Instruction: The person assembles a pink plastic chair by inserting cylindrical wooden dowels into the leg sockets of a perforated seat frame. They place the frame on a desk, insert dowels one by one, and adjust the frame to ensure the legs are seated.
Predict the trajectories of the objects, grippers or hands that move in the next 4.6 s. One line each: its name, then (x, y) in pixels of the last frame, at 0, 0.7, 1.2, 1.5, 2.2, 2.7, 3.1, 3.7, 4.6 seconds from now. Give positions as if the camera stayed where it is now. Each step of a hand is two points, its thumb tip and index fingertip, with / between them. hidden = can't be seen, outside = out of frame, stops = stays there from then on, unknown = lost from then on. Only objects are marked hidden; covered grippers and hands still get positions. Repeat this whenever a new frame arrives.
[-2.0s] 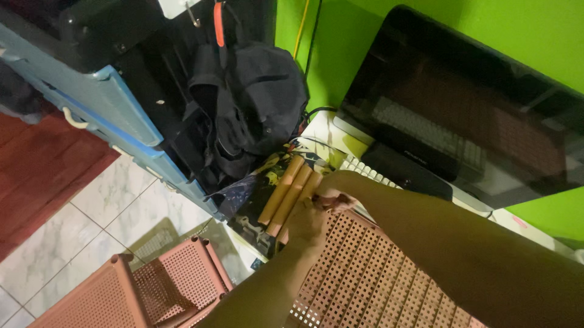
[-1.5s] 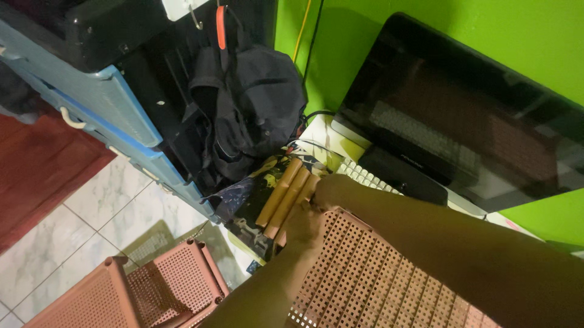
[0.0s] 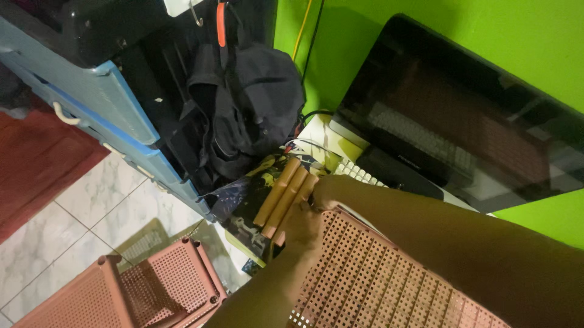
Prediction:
left hand: (316, 203)/(308, 207) (312, 211)/(310, 205) (312, 211)/(309, 210) (313, 213)/(304, 207) (313, 218)/(308, 205) (312, 209)/(304, 205) (312, 216)/(306, 209) (310, 214)/(304, 208) (313, 206)/(305, 198)
right hand: (307, 197)/(316, 206) (306, 198)/(317, 207) (313, 203)/(313, 209) (318, 206)/(317, 208) (314, 207)/(315, 211) (315, 204)/(316, 209) (312, 200)/(314, 202) stops

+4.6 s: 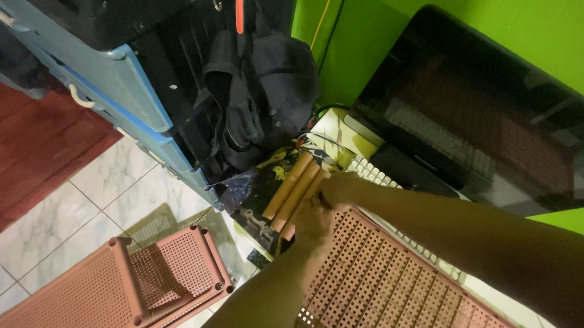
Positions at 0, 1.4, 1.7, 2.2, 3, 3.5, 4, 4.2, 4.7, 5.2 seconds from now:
left hand: (328, 205)/(319, 196) (326, 212)/(322, 205) (328, 213)/(321, 209) (327, 211)/(323, 203) (326, 214)/(320, 207) (327, 206)/(321, 205) (324, 213)/(317, 209) (326, 214)/(318, 207) (327, 214)/(320, 207) (326, 217)/(323, 207)
right hand: (325, 201)/(327, 200) (326, 205)/(325, 209) (334, 205)/(332, 204) (340, 207)/(333, 203) (323, 188)/(331, 210) (323, 202)/(337, 205) (327, 196)/(326, 214) (328, 208)/(326, 214) (329, 208)/(336, 209) (324, 189)/(328, 209)

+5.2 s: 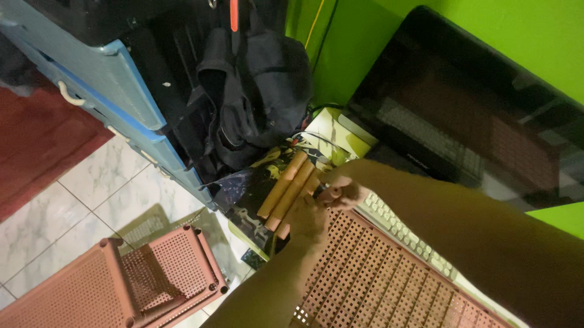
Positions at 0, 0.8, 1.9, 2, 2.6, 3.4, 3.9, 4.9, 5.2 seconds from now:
right hand: (318, 186)/(321, 206) (316, 206)/(328, 207) (315, 206)/(329, 206) (314, 207)/(328, 209) (319, 200)/(325, 211) (317, 189)/(320, 204) (318, 203)/(323, 201) (317, 199)/(321, 205) (312, 205)/(320, 206)

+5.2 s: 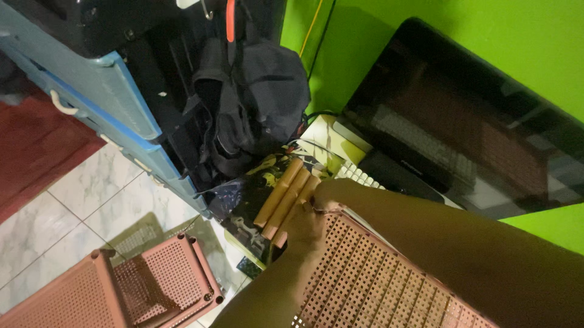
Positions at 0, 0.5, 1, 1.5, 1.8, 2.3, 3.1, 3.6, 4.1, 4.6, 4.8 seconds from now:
pink perforated plastic frame: (383, 293) (382, 293) (370, 290) (386, 315) (374, 295) stops
left hand: (318, 219)/(312, 207) (316, 216)/(314, 207) (317, 199)/(311, 211) (367, 241)/(365, 222) (425, 302)/(421, 285) outside outside outside outside stops
right hand: (310, 210)/(318, 211) (321, 210)/(329, 205) (326, 196)/(335, 195) outside outside outside outside outside outside stops

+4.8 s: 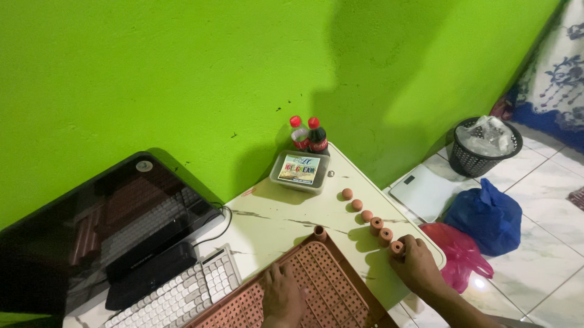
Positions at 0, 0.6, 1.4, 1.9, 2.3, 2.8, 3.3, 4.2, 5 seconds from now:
pink perforated plastic frame: (274, 312) (274, 312) (274, 312) (274, 312) (274, 312) (275, 317) (281, 306) (274, 303) (270, 274)
short pink cylindrical leg: (396, 248) (396, 249) (394, 249) (377, 252) stops
left hand: (307, 291)/(286, 266) (303, 291)/(286, 266) (302, 290)/(285, 266) (257, 302)/(242, 286) outside outside outside outside outside
right hand: (392, 256)/(400, 246) (391, 261)/(401, 249) (389, 259)/(400, 249) (392, 236)/(392, 201) (218, 300)/(207, 281) outside (228, 308)/(230, 293) (297, 229)/(305, 219) (256, 207)/(262, 190)

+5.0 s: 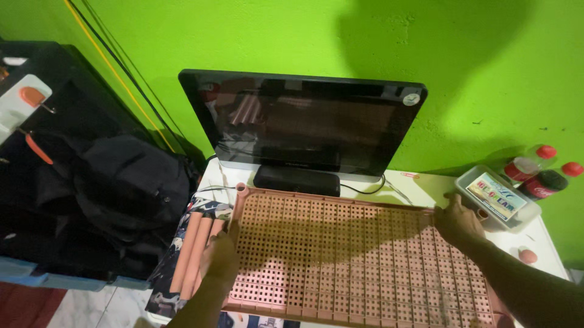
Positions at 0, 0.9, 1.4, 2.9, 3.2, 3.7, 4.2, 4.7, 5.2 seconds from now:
pink perforated plastic frame: (351, 260) (351, 257) (352, 245) (358, 246) (357, 249) (350, 252) (343, 257) (330, 257) (322, 260)
left hand: (226, 249)/(224, 236) (223, 251)/(217, 240) (213, 271)/(211, 276) (219, 284)/(222, 292) (215, 289)/(218, 298) (199, 296)/(205, 297) (200, 293)/(206, 294) (189, 274)/(209, 286) (151, 252)/(180, 261)
right hand: (438, 209)/(449, 197) (364, 228)/(371, 215) (272, 275)/(278, 272) (181, 321)/(198, 313) outside/(202, 308) outside/(201, 311) outside/(193, 313) outside/(170, 318) outside

